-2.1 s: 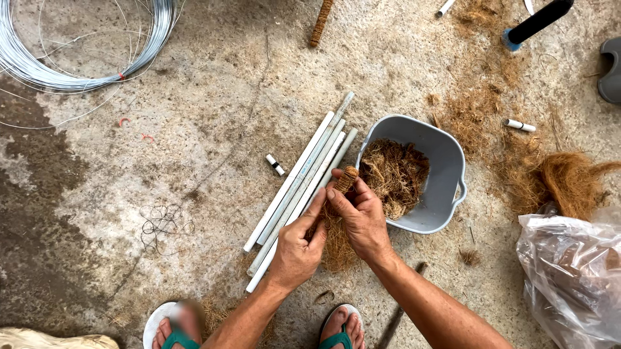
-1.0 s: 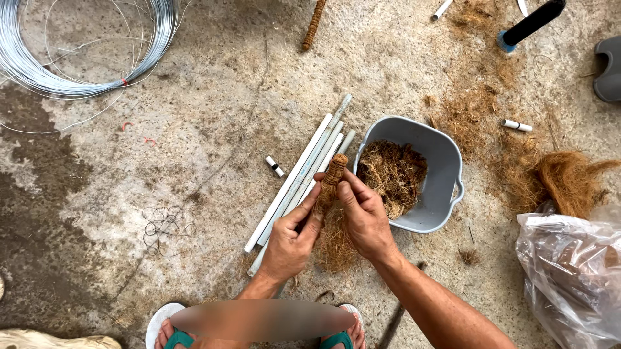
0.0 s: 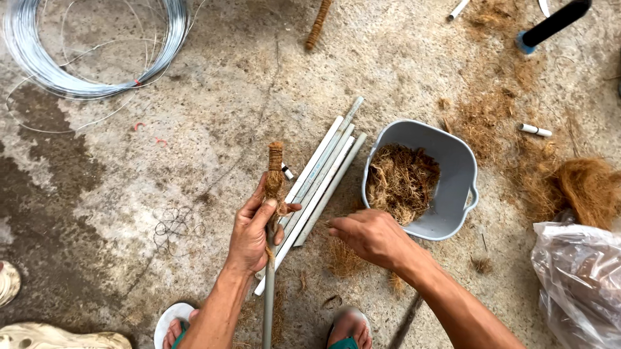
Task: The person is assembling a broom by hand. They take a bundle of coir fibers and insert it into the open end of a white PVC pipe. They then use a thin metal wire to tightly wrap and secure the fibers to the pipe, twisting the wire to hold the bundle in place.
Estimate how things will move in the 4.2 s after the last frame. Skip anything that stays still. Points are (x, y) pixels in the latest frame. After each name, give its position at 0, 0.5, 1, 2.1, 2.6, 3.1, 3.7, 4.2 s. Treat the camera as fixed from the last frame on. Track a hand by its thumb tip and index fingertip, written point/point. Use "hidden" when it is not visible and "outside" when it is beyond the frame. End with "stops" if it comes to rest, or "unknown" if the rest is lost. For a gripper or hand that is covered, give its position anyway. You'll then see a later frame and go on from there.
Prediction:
PVC pipe wrapped with coir fiber: (271, 233) (272, 229) (269, 229) (271, 226) (268, 227) (267, 229) (262, 229) (256, 232)
thin coir strand: hidden (325, 241) (358, 208) (372, 211) (379, 206) (397, 193) (404, 190) hidden
left hand: (272, 203)/(270, 175) (268, 193)/(265, 168) (270, 193)/(266, 167) (271, 191)/(271, 167) (269, 191)/(267, 167) (269, 192)/(265, 167) (263, 192)/(259, 168) (258, 194)/(254, 169)
right hand: (331, 235)/(332, 229) (341, 259)/(343, 248) (404, 208)/(401, 199) (430, 212)/(427, 205) (439, 204)/(437, 197) (469, 184)/(468, 177) (481, 183)/(481, 176) (542, 171)/(545, 167)

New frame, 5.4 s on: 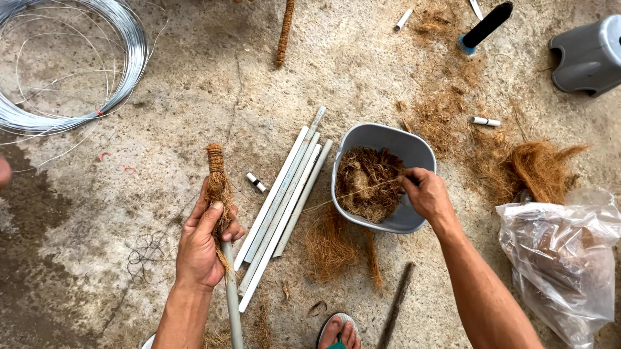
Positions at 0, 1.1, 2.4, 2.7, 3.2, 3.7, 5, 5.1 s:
PVC pipe wrapped with coir fiber: (224, 240) (216, 243) (220, 248) (228, 249) (237, 250) (246, 242) (265, 245) (265, 245)
left hand: (218, 205)/(216, 183) (213, 207)/(206, 186) (217, 212)/(212, 189) (226, 210)/(220, 187) (241, 220)/(239, 190) (256, 227)/(256, 195) (273, 228)/(273, 198) (274, 227)/(275, 199)
right hand: (400, 179)/(399, 176) (495, 139)/(495, 128) (362, 193)/(357, 191) (332, 268)/(323, 267) (283, 216)/(277, 200) (286, 210)/(283, 178) (286, 220)/(285, 209) (285, 220)/(285, 210)

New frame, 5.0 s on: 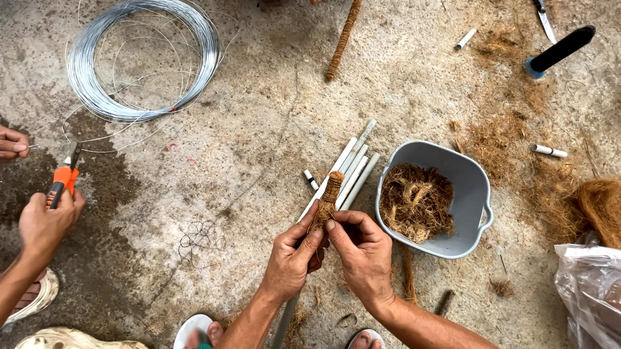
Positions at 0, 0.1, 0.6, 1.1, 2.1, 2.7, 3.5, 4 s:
PVC pipe wrapped with coir fiber: (310, 250) (310, 250) (313, 251) (314, 251) (315, 253) stops

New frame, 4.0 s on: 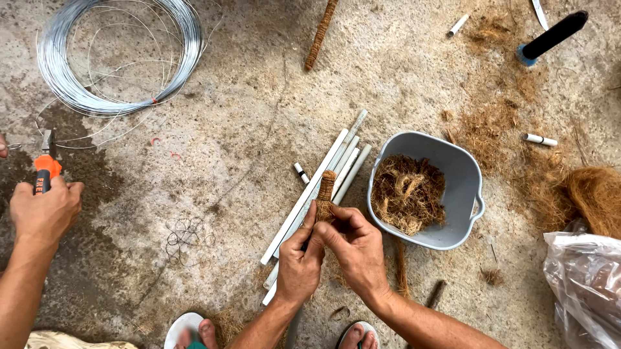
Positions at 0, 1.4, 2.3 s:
PVC pipe wrapped with coir fiber: (312, 250) (277, 243) (263, 232)
short white tube with black band: (302, 174) (302, 174) (374, 143)
left hand: (322, 233)/(316, 204) (282, 210)/(283, 193) (267, 201)/(268, 184)
right hand: (321, 229)/(325, 215) (348, 175)/(328, 182) (377, 137)/(367, 129)

